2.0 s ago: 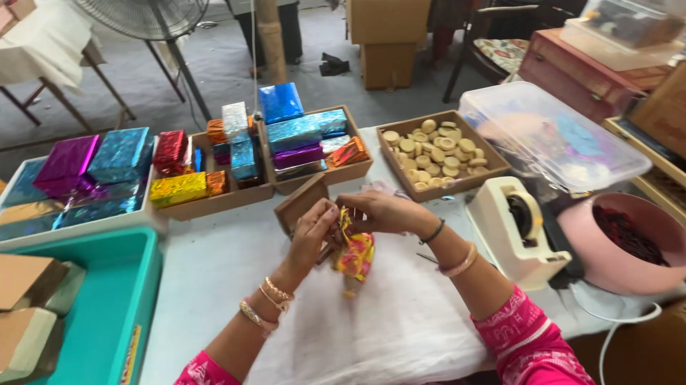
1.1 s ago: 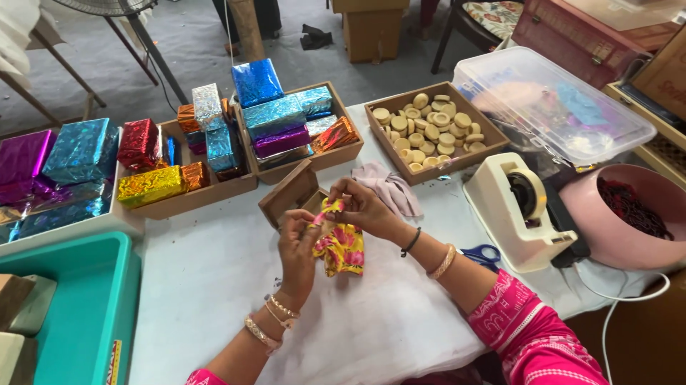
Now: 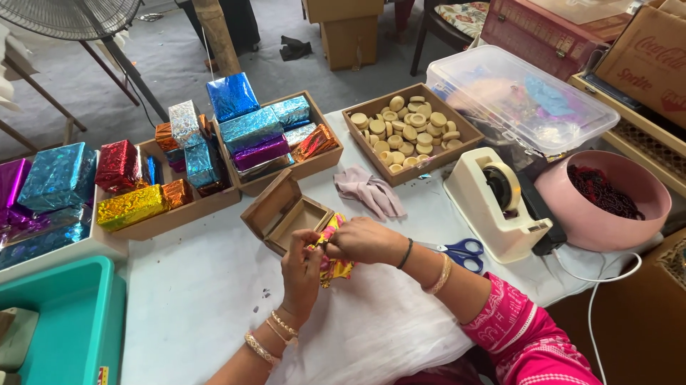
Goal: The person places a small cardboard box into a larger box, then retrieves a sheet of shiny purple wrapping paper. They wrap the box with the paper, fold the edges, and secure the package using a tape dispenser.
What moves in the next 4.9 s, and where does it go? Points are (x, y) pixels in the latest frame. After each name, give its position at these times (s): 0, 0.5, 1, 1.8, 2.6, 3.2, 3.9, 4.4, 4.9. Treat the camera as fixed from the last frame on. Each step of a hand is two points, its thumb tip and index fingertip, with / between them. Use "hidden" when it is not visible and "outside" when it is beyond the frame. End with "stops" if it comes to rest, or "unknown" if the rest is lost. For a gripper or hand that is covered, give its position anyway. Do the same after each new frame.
yellow and pink floral drawstring pouch: (333, 255) (327, 240) (326, 238) (326, 258) (340, 253) (343, 248) (343, 251) (342, 250) (337, 254)
red thread band: hidden hidden hidden hidden hidden hidden hidden (578, 131) (396, 173)
left hand: (320, 248)/(315, 236) (316, 242)/(308, 234) (317, 239)/(307, 226) (321, 241)/(317, 230) (332, 255)/(334, 239) (339, 254)/(334, 252) (339, 256)/(333, 254) (335, 254)/(331, 250) (325, 246)/(325, 238)
right hand: (329, 252)/(345, 250) (319, 233)/(323, 226) (326, 240)/(326, 232) (332, 265)/(328, 260) (335, 249)/(338, 242) (437, 152)/(428, 133) (586, 177)/(595, 160) (582, 92)/(588, 105) (397, 112)/(392, 126)

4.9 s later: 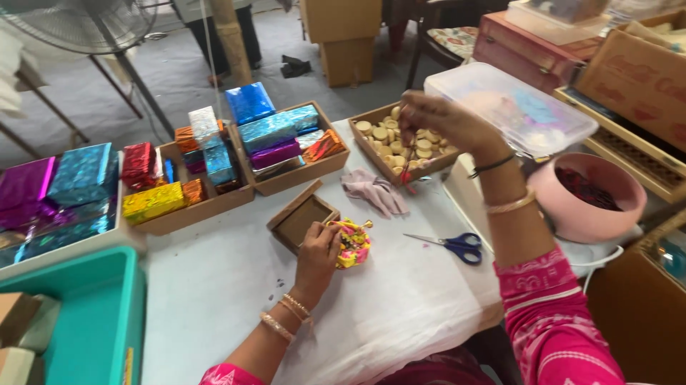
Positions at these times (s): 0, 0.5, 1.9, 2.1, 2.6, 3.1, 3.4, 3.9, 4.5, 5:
yellow and pink floral drawstring pouch: (349, 243) (352, 242) (340, 222) (345, 216) (348, 206) (352, 208) (365, 265) (367, 239) (330, 212) (321, 207)
red thread band: (407, 163) (340, 206) hidden hidden hidden hidden hidden hidden hidden hidden
left hand: (339, 234)/(338, 228) (333, 236)/(338, 217) (321, 221)/(326, 213) (352, 234)/(340, 217) (323, 215)/(318, 206) (307, 211)/(306, 200) (360, 252)/(344, 210) (359, 254)/(358, 245) (324, 222)/(316, 211) (313, 220)/(306, 203)
right hand: (409, 107)/(403, 121) (334, 198)/(325, 193) (349, 199)/(346, 191) (348, 184)/(348, 179) (376, 149)/(375, 147) (377, 146)/(373, 144) (345, 203)/(340, 193) (350, 192)/(345, 198) (336, 220)/(322, 192) (325, 191)/(308, 177)

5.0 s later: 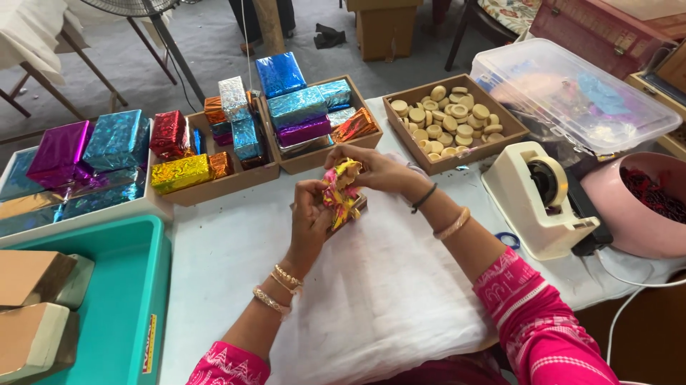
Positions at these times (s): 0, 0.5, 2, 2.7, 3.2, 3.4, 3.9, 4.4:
yellow and pink floral drawstring pouch: (342, 192) (334, 192) (324, 197) (326, 207) (324, 212) stops
small brown box with hinged lid: (352, 207) (352, 207) (352, 207) (331, 185) (329, 183) (326, 186) (337, 194) (336, 199)
left hand: (332, 205)/(326, 188) (305, 207)/(303, 195) (322, 207)/(314, 189) (320, 223)/(323, 211) (320, 227)/(321, 218) (313, 218)/(312, 210) (310, 205)/(302, 184) (323, 216)/(306, 193)
right hand: (347, 176)/(330, 160) (336, 185)/(329, 164) (332, 202)/(321, 190) (336, 206)/(323, 201) (330, 205)/(318, 198) (325, 210)/(315, 198) (322, 207)/(314, 198) (344, 220)/(324, 214)

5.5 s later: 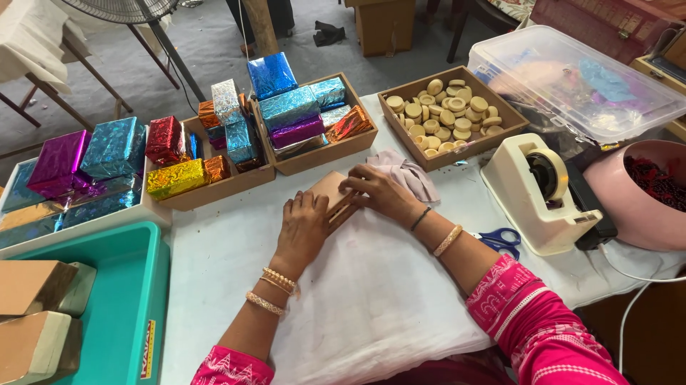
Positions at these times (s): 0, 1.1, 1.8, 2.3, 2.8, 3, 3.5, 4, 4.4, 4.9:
clear plastic container lid: (579, 82) (579, 82) (579, 82) (579, 82) (579, 82) (579, 82) (589, 70) (608, 54) (609, 41) (609, 57)
shiny purple wrapping paper sheet: hidden hidden hidden hidden hidden hidden hidden (598, 124) (597, 118) (568, 119)
left hand: (324, 214)/(321, 203) (336, 222)/(338, 189) (332, 233)/(342, 195) (325, 235)/(318, 187) (317, 228)/(304, 183) (316, 229)/(303, 186) (366, 198)/(365, 190) (529, 138)/(531, 125) (576, 122)/(571, 116) (552, 129)/(554, 108)
right hand: (352, 201)/(342, 189) (357, 206)/(352, 192) (357, 210)/(356, 197) (356, 213)/(354, 186) (365, 173)/(373, 170) (409, 119)/(412, 104) (557, 136)/(542, 90) (572, 113)/(572, 84) (581, 100)/(582, 72) (564, 118)/(560, 82)

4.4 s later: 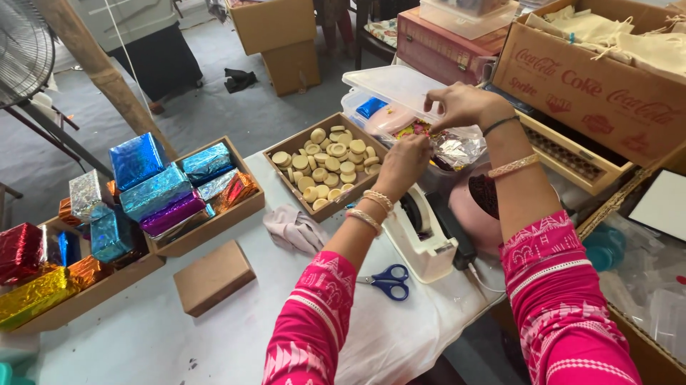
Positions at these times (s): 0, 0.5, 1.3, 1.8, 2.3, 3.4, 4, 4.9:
clear plastic container lid: (420, 92) (426, 104) (426, 107) (427, 107) (425, 105) (428, 103) (429, 106) (422, 109)
shiny purple wrapping paper sheet: (450, 148) (423, 153) (405, 164) (402, 166) (405, 164) (392, 162) (382, 184) (380, 193)
left hand: (432, 155)/(428, 150) (410, 166)/(407, 147) (382, 198)/(388, 190) (394, 203)/(380, 197) (384, 163)/(393, 147) (351, 173)/(365, 163) (333, 188)/(345, 177) (322, 204)/(332, 193)
right hand: (430, 135)/(429, 109) (423, 151)/(414, 119) (412, 151)/(401, 123) (423, 143)/(400, 128) (409, 160)/(412, 145) (422, 130)/(400, 128) (423, 131)/(408, 127) (427, 132)/(411, 132)

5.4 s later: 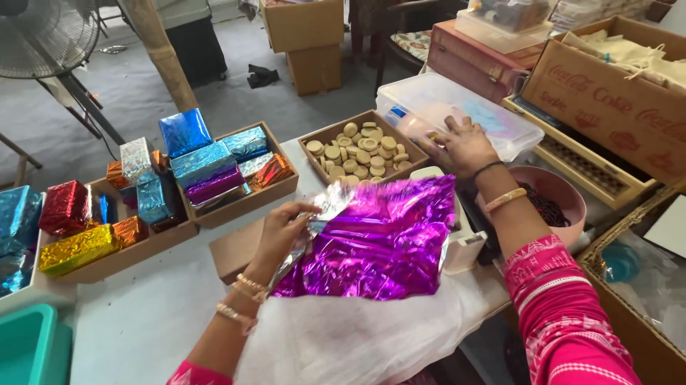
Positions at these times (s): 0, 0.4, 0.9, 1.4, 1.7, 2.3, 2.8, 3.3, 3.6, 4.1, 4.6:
clear plastic container lid: (460, 115) (454, 118) (415, 130) stops
shiny purple wrapping paper sheet: (370, 238) (333, 281) (308, 317) (295, 344) (297, 341) (295, 325) (301, 311) (307, 302) (300, 300) (294, 305) (292, 300)
left hand: (309, 218)/(319, 212) (277, 252)/(291, 246) (256, 266)/(268, 262) (246, 263)/(256, 260) (243, 262)/(252, 258) (257, 270)/(251, 252) (248, 269)/(250, 249) (248, 271)/(241, 257) (230, 257)/(229, 249) (188, 241)/(186, 236) (290, 282)/(280, 248)
right hand: (431, 151)/(435, 143) (442, 166)/(438, 142) (318, 199)/(311, 179) (291, 284)/(250, 249) (286, 286)/(263, 268) (279, 278)/(265, 251) (297, 218)/(294, 219) (302, 207)/(300, 214) (306, 206)/(306, 212) (302, 211)/(309, 217) (310, 204)/(302, 210)

